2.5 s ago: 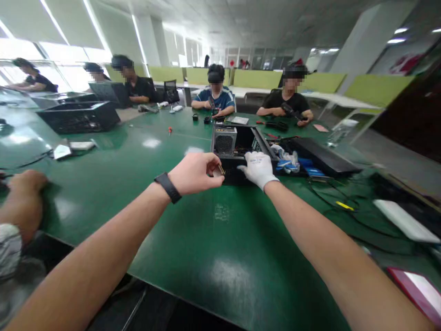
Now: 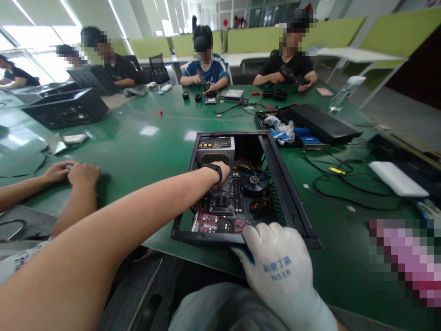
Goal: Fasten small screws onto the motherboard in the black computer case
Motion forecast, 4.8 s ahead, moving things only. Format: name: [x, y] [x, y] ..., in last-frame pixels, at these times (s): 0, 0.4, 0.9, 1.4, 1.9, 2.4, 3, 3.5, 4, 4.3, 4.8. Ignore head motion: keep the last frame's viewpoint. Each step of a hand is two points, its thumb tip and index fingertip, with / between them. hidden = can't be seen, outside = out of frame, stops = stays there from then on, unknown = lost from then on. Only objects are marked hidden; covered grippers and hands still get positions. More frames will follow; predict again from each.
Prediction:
left hand: [218, 191]/[221, 179] [218, 191]/[220, 179] [217, 191]/[220, 179] [218, 192]/[221, 180] [218, 191]/[221, 179] [218, 191]/[221, 179] [219, 191]/[221, 179] [218, 191]/[220, 179] [219, 192]/[221, 180] [218, 193]/[222, 180] [235, 181]/[235, 173]

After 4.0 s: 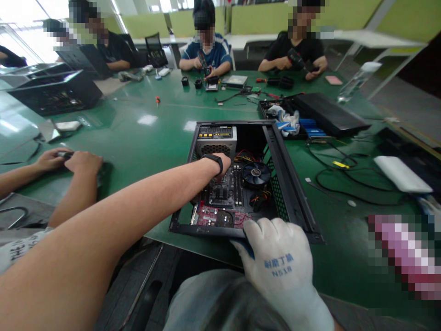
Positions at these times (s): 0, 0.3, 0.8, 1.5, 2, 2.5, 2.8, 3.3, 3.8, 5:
open black computer case: [239, 180] [239, 180] [239, 182] [229, 119] [229, 106] [230, 107] [231, 114] [235, 142] [239, 162] [241, 162]
small square CPU chip: hidden hidden [236, 166] [212, 105] [207, 119] [197, 114] [194, 112] [225, 134] hidden hidden
left hand: [219, 184]/[221, 172] [218, 185]/[222, 172] [236, 173]/[236, 165] [218, 112]/[217, 104] [212, 125]/[212, 120] [202, 118]/[202, 112] [199, 117]/[198, 110] [228, 141]/[226, 135] [224, 164]/[224, 157] [219, 167]/[222, 157]
right hand: [239, 239]/[248, 233] [239, 239]/[248, 234] [240, 238]/[251, 237] [228, 129]/[239, 124] [226, 117]/[238, 110] [225, 116]/[236, 110] [227, 132]/[237, 125] [231, 175]/[242, 170] [236, 201]/[248, 197] [238, 203]/[246, 198]

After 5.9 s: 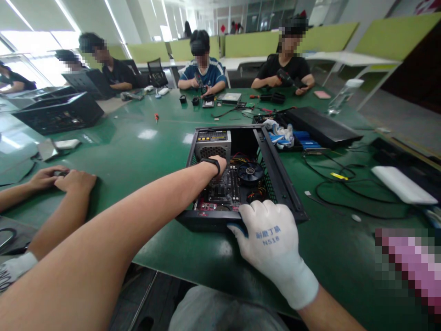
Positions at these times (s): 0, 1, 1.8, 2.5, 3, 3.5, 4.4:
open black computer case: [236, 179] [236, 179] [230, 181] [230, 130] [230, 126] [231, 156] [239, 193]
small square CPU chip: hidden hidden hidden [198, 153] [185, 172] [214, 148] hidden
left hand: [217, 182]/[219, 171] [217, 184]/[219, 172] [229, 171]/[225, 168] [203, 160]/[205, 154] [190, 177]/[192, 169] [215, 153]/[213, 153] [218, 194]/[221, 183]
right hand: [235, 223]/[244, 217] [235, 223]/[244, 217] [231, 222]/[244, 215] [229, 142]/[236, 133] [230, 136]/[234, 128] [229, 182]/[239, 174] [242, 253]/[251, 249]

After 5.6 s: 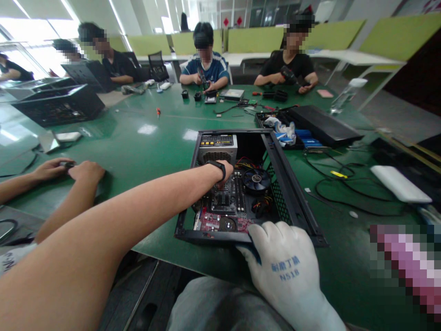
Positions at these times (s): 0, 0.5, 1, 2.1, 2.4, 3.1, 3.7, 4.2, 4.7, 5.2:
open black computer case: [242, 188] [242, 188] [242, 184] [232, 124] [233, 136] [238, 193] stops
small square CPU chip: hidden hidden [236, 162] [202, 164] [202, 140] hidden hidden hidden hidden hidden
left hand: [219, 192]/[224, 178] [219, 192]/[222, 181] [237, 169]/[233, 166] [206, 170]/[206, 163] [205, 146]/[205, 140] [222, 186]/[222, 175] [217, 192]/[220, 180] [215, 194]/[220, 181] stops
right hand: [245, 244]/[253, 240] [246, 243]/[255, 240] [246, 234]/[254, 232] [233, 134]/[238, 127] [230, 154]/[240, 147] [245, 254]/[250, 248] [246, 252]/[250, 248] [246, 252]/[251, 250] stops

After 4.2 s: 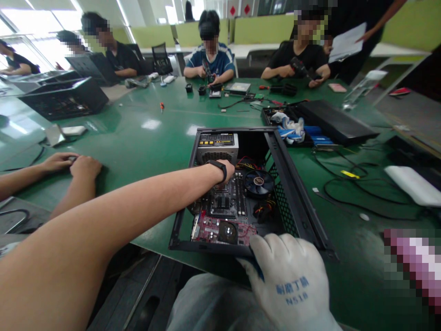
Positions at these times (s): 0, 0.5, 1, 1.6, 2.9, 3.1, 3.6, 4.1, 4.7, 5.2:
open black computer case: [244, 191] [243, 191] [243, 192] [242, 191] [239, 124] [241, 141] [247, 188] stops
small square CPU chip: hidden hidden hidden hidden [196, 139] [215, 128] hidden hidden hidden hidden
left hand: [218, 191]/[223, 178] [218, 193]/[225, 179] [218, 194]/[226, 180] [235, 186]/[231, 177] [202, 144]/[202, 138] [219, 136]/[217, 129] [227, 183]/[226, 174] [224, 188]/[227, 177] stops
right hand: [250, 254]/[255, 251] [250, 251]/[256, 253] [250, 252]/[257, 253] [246, 252]/[256, 250] [237, 139]/[244, 131] [238, 165]/[248, 158] [251, 248]/[256, 240] [248, 250]/[257, 246] stops

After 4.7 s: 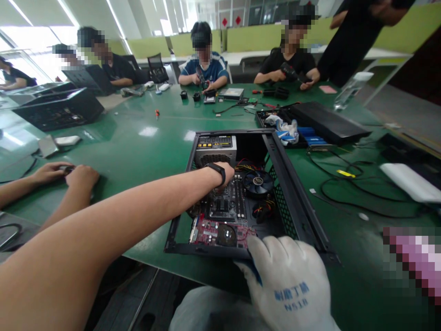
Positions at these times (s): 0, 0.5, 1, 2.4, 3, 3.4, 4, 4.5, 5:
open black computer case: [240, 195] [240, 195] [241, 195] [241, 181] [233, 125] [232, 127] [240, 173] [244, 186] [242, 186]
small square CPU chip: hidden hidden hidden [231, 163] [209, 152] [196, 152] hidden hidden hidden
left hand: [219, 193]/[223, 181] [218, 194]/[223, 181] [218, 195]/[224, 182] [231, 171]/[228, 165] [211, 161]/[211, 158] [199, 159]/[199, 157] [226, 170]/[224, 163] [221, 188]/[224, 177] [221, 189]/[225, 177]
right hand: [247, 257]/[252, 251] [245, 256]/[252, 251] [244, 256]/[252, 251] [247, 234]/[256, 229] [234, 135]/[240, 126] [232, 139]/[239, 131] [242, 215]/[251, 208] [249, 245]/[256, 239] [246, 245]/[255, 239]

